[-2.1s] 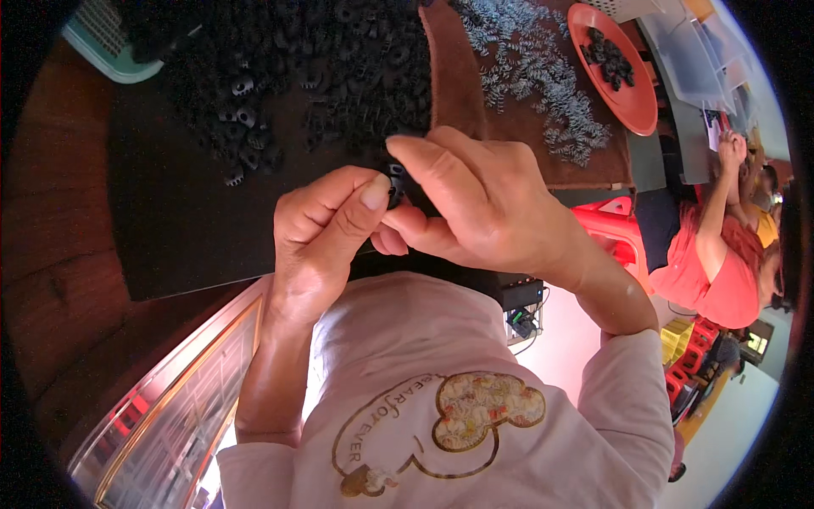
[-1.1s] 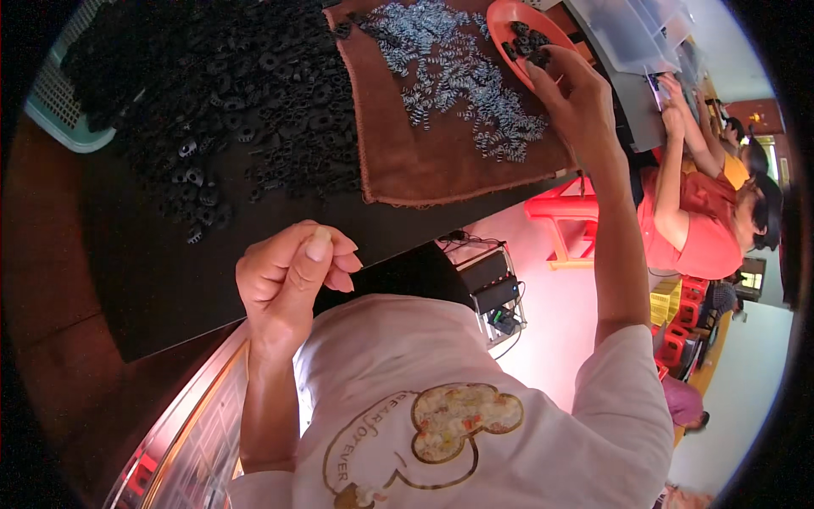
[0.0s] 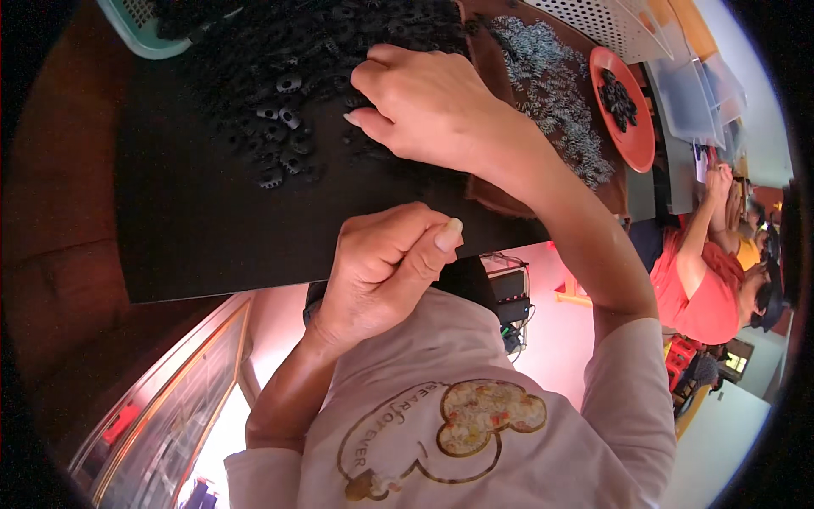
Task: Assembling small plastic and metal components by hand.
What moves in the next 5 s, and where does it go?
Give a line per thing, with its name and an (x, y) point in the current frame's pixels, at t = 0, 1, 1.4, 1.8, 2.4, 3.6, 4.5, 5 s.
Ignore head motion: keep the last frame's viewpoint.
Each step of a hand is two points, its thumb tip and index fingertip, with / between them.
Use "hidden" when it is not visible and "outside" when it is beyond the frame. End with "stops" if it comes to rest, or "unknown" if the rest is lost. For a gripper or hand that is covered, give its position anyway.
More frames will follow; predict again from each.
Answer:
black plastic cord lock housing: hidden (439, 154) (429, 204) (438, 214) (424, 217) (410, 220) (404, 218) (400, 216)
left hand: (457, 232)/(449, 242) (410, 196)/(431, 209) (415, 202)/(431, 206) (411, 205)/(434, 203) (395, 197)/(430, 208) (378, 196)/(412, 228) unknown
right hand: (362, 112)/(378, 96) (450, 166)/(460, 150) (443, 231)/(452, 212) (439, 237)/(453, 205) (446, 238)/(447, 212) (447, 148)/(433, 130) (444, 198)/(449, 185) (437, 201)/(439, 187)

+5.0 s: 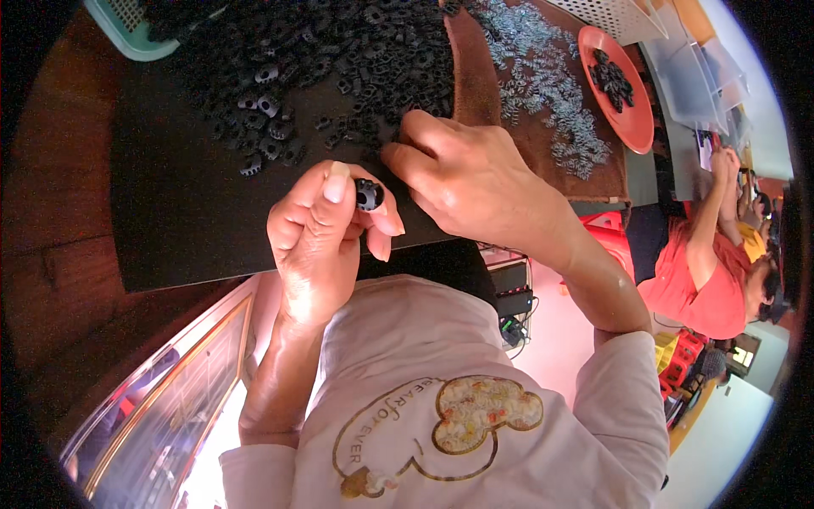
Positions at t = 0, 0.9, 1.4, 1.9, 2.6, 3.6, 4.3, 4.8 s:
black plastic cord lock housing: (368, 195) (371, 190) (373, 191) (384, 188) hidden hidden (379, 191) (378, 191)
small metal coil spring: hidden hidden hidden (510, 144) (400, 180) (393, 185) (396, 190) (395, 193)
left hand: (330, 171)/(381, 207) (336, 168)/(381, 202) (340, 170)/(382, 202) (351, 170)/(391, 190) unknown
right hand: (416, 183)/(417, 168) (559, 109)/(560, 104) (541, 114)/(552, 112) (533, 147)/(526, 139) (429, 172)/(406, 172) (414, 192)/(403, 176) (418, 196)/(413, 191) (415, 202)/(415, 196)

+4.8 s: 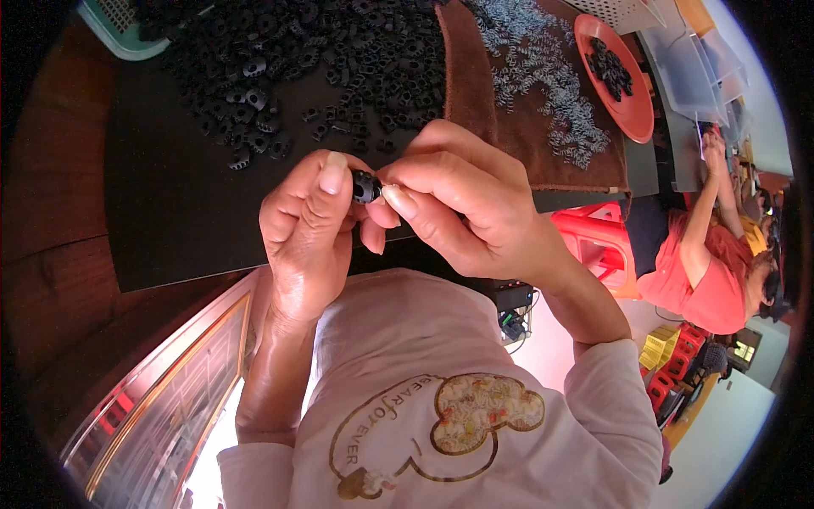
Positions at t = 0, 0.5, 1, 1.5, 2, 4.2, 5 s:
black plastic cord lock housing: (362, 186) (362, 186) (361, 187) (361, 187) (362, 189) (360, 193) (280, 196)
small metal coil spring: (379, 187) (379, 188) (376, 188) (376, 189) (376, 190) (377, 199) (286, 202)

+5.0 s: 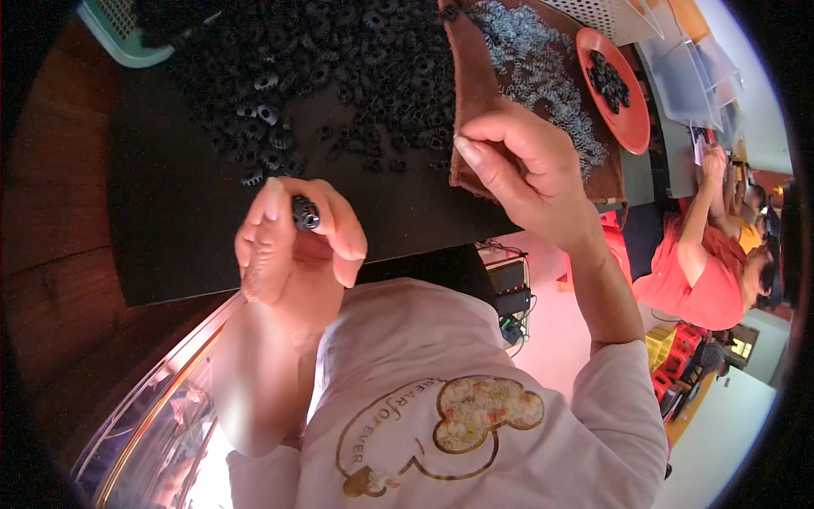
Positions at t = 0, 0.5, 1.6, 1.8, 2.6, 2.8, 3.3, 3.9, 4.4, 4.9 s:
black plastic cord lock housing: (304, 213) (292, 208) (329, 197) (366, 187) (413, 188) (414, 193) (419, 198) (423, 208) (428, 206) (437, 204)
small metal coil spring: (310, 219) (298, 211) (339, 197) (375, 187) hidden hidden hidden hidden hidden hidden
small black plastic plunger: (397, 165) (393, 166) (416, 163) (436, 172) (446, 174) (443, 179) (442, 182) (445, 195) (448, 192) (445, 187)
left hand: (254, 194)/(320, 227) (250, 192)/(308, 219) (288, 184)/(343, 201) (325, 170)/(377, 187) (391, 184)/(420, 200) (390, 186)/(419, 201) (399, 201)/(421, 191) (410, 202)/(423, 208) (416, 207)/(428, 198) (427, 204)/(441, 214)
right hand: (465, 152)/(468, 144) (422, 179)/(422, 167) (422, 169)/(421, 159) (440, 184)/(444, 172) (459, 179)/(444, 165) (461, 178)/(454, 174) (457, 181)/(456, 187) (455, 203)/(453, 202) (461, 200)/(465, 209) (457, 188)/(456, 192)

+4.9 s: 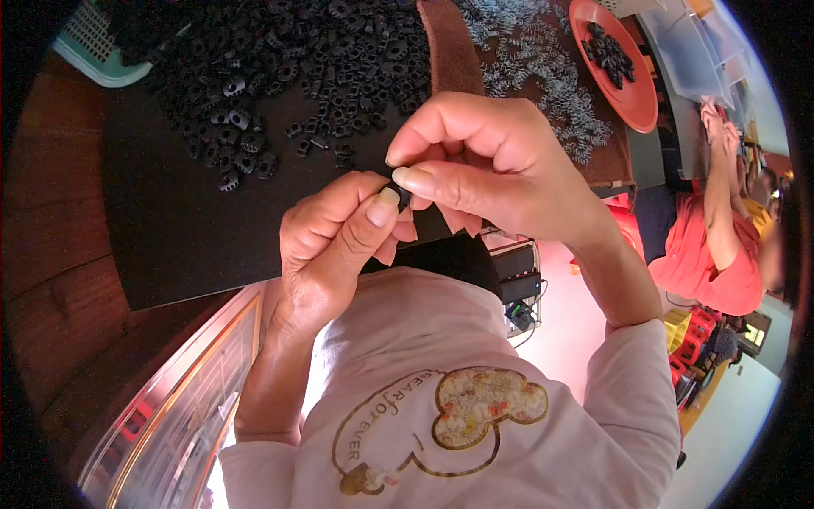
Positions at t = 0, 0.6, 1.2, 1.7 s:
black plastic cord lock housing: (398, 196) (405, 187) (410, 190) (413, 179)
small black plastic plunger: (396, 178) (406, 171) (406, 176) (409, 165)
left hand: (387, 196)/(410, 205) (385, 187)/(410, 189) stops
right hand: (414, 177)/(417, 181) (411, 214)/(423, 162) (406, 213)/(417, 160) (410, 212)/(428, 163)

